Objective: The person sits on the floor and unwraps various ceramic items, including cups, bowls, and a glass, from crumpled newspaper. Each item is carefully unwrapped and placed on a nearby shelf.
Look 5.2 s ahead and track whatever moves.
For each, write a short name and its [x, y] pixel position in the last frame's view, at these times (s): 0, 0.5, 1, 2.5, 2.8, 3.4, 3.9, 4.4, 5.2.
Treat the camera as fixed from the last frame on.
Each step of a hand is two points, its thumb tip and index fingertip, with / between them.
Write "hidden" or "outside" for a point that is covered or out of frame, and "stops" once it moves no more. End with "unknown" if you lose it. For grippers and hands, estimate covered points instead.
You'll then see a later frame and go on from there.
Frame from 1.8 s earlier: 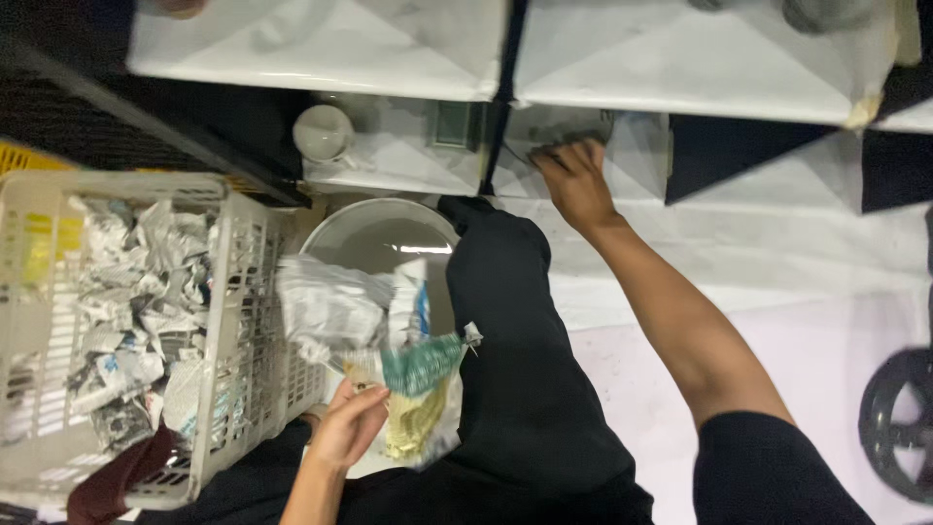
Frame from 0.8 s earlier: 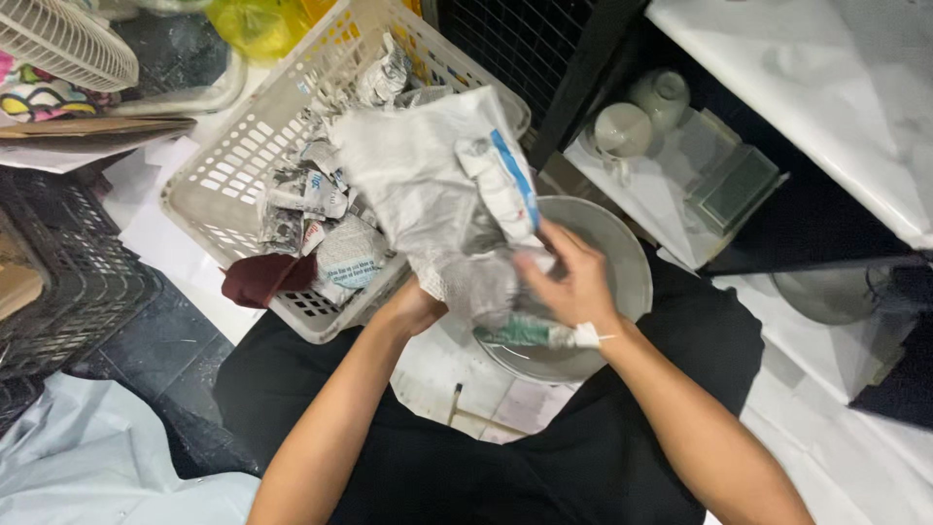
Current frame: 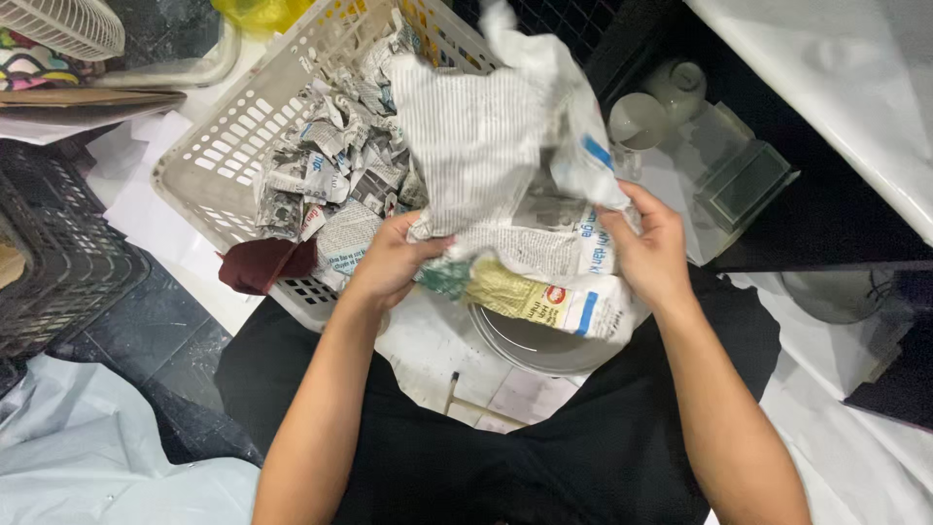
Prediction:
newspaper sheet with red headline and color photos: [510, 190] [534, 275] [516, 250] [504, 225] [491, 235] [523, 247] [526, 275] [491, 254] [488, 235]
left hand: [446, 246]/[456, 223] [416, 224]/[441, 202] [451, 241]/[451, 221] [422, 237]/[428, 222] [430, 244]/[438, 227] [455, 263]/[440, 183] [487, 286]/[503, 259] [465, 235]/[421, 189] [470, 245]/[454, 205]
right hand: [600, 210]/[601, 180] [630, 241]/[602, 239] [617, 221]/[618, 199] [679, 212]/[638, 250] [587, 264]/[595, 252] [630, 226]/[614, 206] [536, 293]/[561, 263] [552, 260]/[551, 212] [565, 232]/[593, 174]

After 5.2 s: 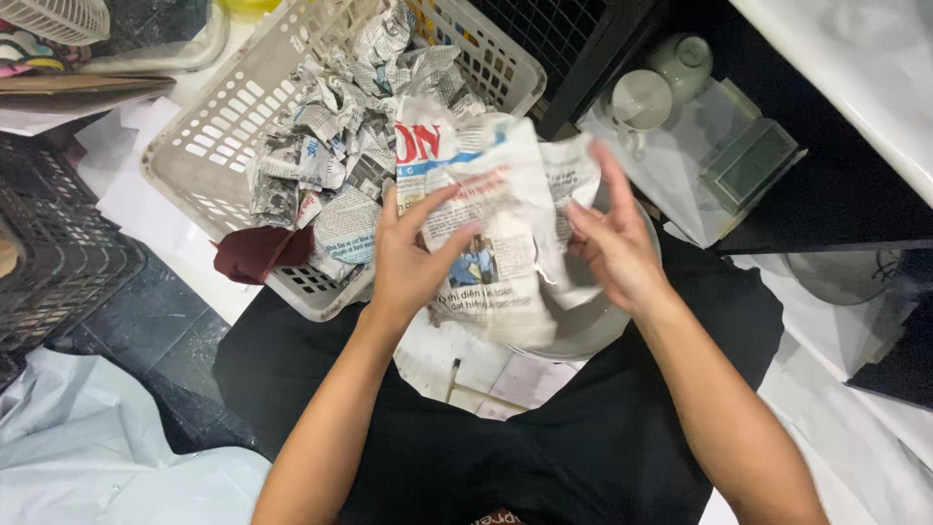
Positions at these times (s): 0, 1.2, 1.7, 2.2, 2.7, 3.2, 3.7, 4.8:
newspaper sheet with red headline and color photos: [488, 219] [543, 174] [524, 200] [525, 241] [532, 252] [509, 252] [507, 260] [225, 153]
left hand: [470, 230]/[454, 189] [485, 255]/[488, 209] [462, 248]/[458, 229] [496, 272]/[489, 222] [492, 257]/[486, 214] [464, 226]/[488, 223] [501, 265]/[499, 236] [209, 183]/[206, 163]
right hand: [568, 214]/[596, 154] [567, 227]/[571, 178] [569, 244]/[551, 205] [567, 216]/[572, 194] [560, 247]/[566, 200] [527, 285]/[502, 254] [496, 280]/[519, 211] [516, 276]/[506, 255]

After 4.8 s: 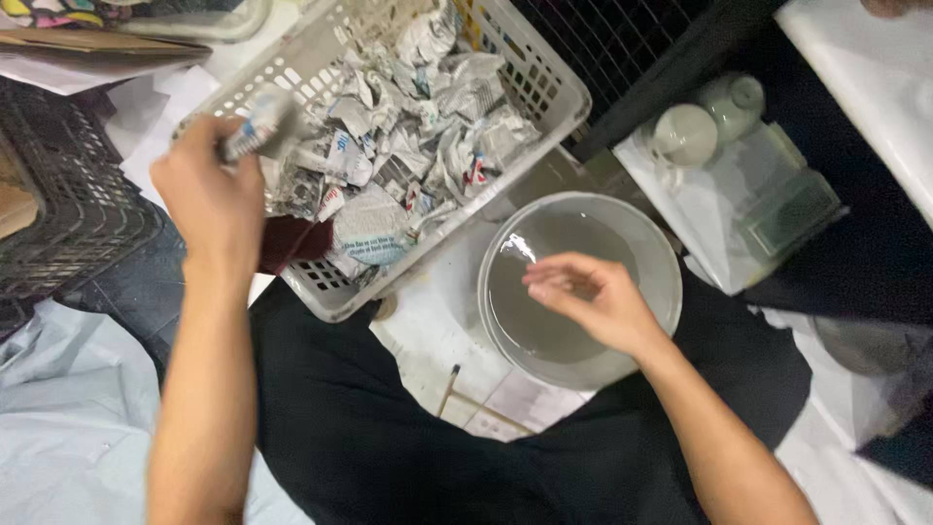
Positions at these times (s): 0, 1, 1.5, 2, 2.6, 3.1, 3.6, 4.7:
newspaper sheet with red headline and color photos: [257, 124] [278, 129] hidden hidden hidden hidden [290, 159] [290, 159]
newspaper sheet with blue heading and dense text: [296, 182] [296, 182] [316, 177] [312, 180] [255, 122] [245, 173] [532, 270] [505, 246]
left hand: [238, 154]/[237, 133] [278, 136]/[268, 113] [308, 170]/[280, 148] [329, 182]/[282, 166] [278, 132]/[223, 113] [261, 149]/[194, 107] [531, 253]/[540, 234] [525, 248]/[532, 233]
right hand: [538, 293]/[530, 269] [522, 331]/[509, 291] [525, 333]/[513, 292] [525, 334]/[511, 286] [526, 314]/[519, 278] [538, 278]/[538, 234] [512, 306]/[512, 276] [522, 285]/[532, 237]

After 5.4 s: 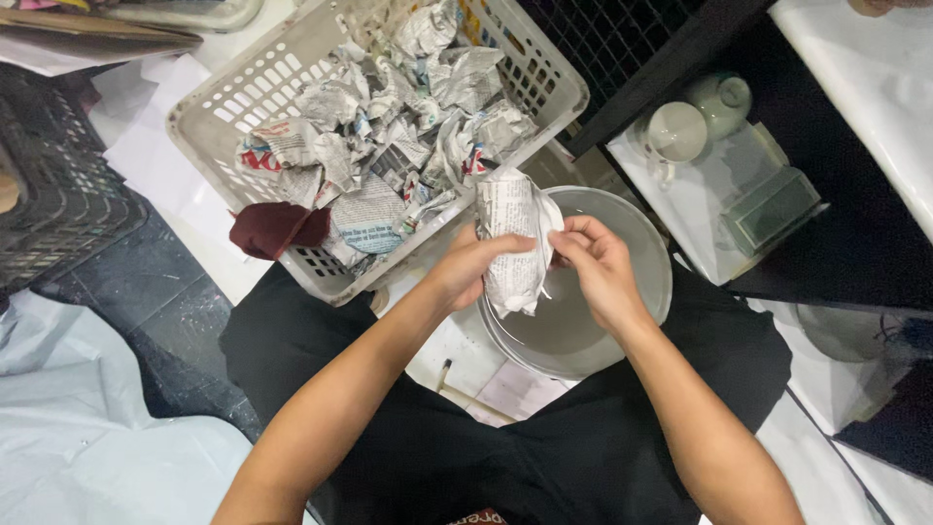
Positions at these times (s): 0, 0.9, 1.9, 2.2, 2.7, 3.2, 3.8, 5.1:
newspaper sheet with blue heading and dense text: [515, 241] [535, 244] [540, 268] [544, 270] [536, 246] [544, 251] [532, 279] [537, 300]
left hand: [526, 244]/[534, 228] [528, 280]/[527, 213] [519, 302]/[539, 246] [518, 306]/[528, 236] [522, 289]/[516, 220] [521, 296]/[518, 226] [511, 317]/[543, 277] [496, 337]/[541, 308]
right hand: [555, 235]/[551, 230] [607, 219]/[592, 218] [578, 254]/[586, 241] [569, 231]/[581, 214] [553, 242]/[559, 223] [575, 220]/[572, 216] [581, 257]/[581, 228] [616, 297]/[608, 267]

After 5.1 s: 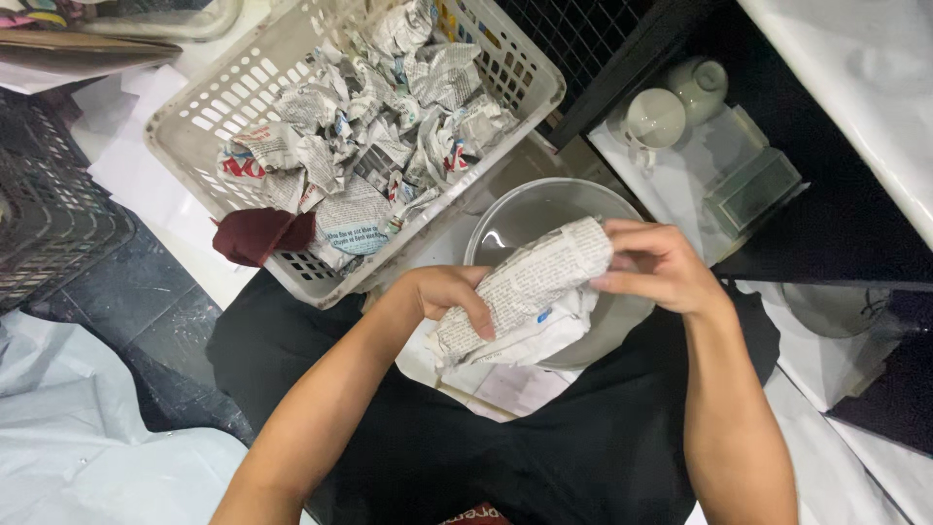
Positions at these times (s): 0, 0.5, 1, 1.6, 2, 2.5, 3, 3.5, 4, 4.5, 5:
newspaper sheet with blue heading and dense text: [525, 295] [532, 295] [524, 208] [539, 189] [549, 176] [568, 168] [547, 150] [532, 166] [513, 162] [493, 133] [524, 157]
clear drinking glass with red sticker: hidden hidden hidden hidden hidden [479, 206] [478, 215] [509, 238] [575, 221] [576, 233] [675, 228]
left hand: [485, 333]/[530, 302] [490, 334]/[533, 305] [513, 230]/[525, 221] [512, 212]/[515, 194] [514, 224]/[508, 195] [502, 221]/[501, 195] [500, 219]/[501, 194] [491, 216]/[518, 215] [459, 193]/[488, 186] [457, 196]/[473, 179] [471, 262]/[407, 127]
right hand: [601, 287]/[592, 258] [604, 310]/[583, 264] [585, 208]/[594, 176] [538, 240]/[533, 227] [587, 225]/[575, 207] [632, 205]/[619, 181] [523, 263]/[547, 218] [508, 270]/[521, 206] [541, 249]/[561, 209] [544, 270]/[543, 191] [640, 291]/[606, 221]

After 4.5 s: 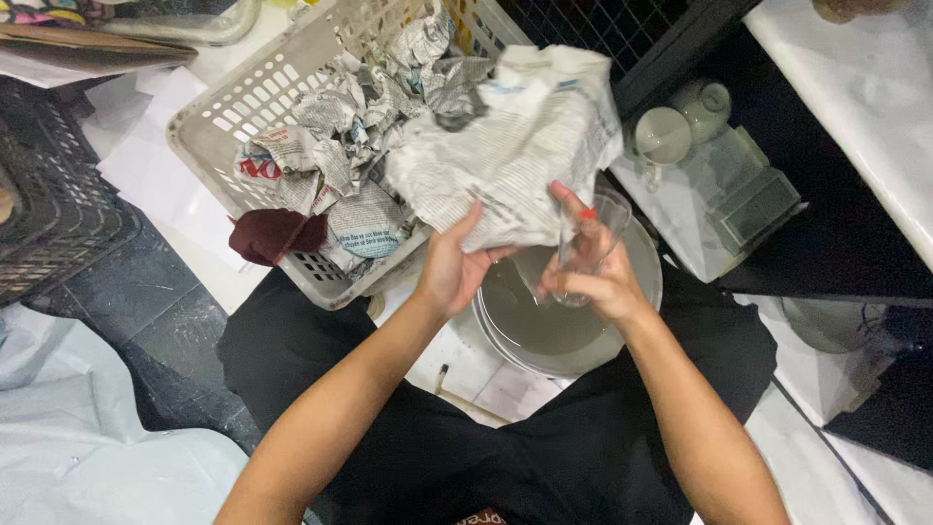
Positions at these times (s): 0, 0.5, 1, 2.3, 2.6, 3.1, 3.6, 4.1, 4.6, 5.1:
newspaper sheet with blue heading and dense text: [510, 149] [540, 173] [542, 227] [497, 175] [475, 183] [501, 242] [554, 249] [521, 295] [522, 323] [529, 352]
clear drinking glass with red sticker: [588, 248] [684, 246] [684, 254] [582, 244] [563, 254] [587, 280] [622, 293] [633, 394] [554, 465] [598, 404]
left hand: [473, 208]/[488, 192] [485, 271]/[430, 140] [478, 251]/[491, 226] [476, 203]/[463, 172] [476, 207]/[468, 182] [498, 264]/[500, 226] [494, 259]/[509, 222] [497, 321]/[507, 311] [511, 344]/[523, 334] [519, 372]/[523, 353]
right hand: [555, 282]/[556, 206] [648, 306]/[617, 237] [654, 316]/[642, 232] [555, 239]/[563, 238] [530, 254]/[538, 237] [564, 317]/[536, 253] [594, 321]/[592, 266] [617, 420]/[595, 356] [560, 501]/[539, 447] [565, 432]/[582, 382]

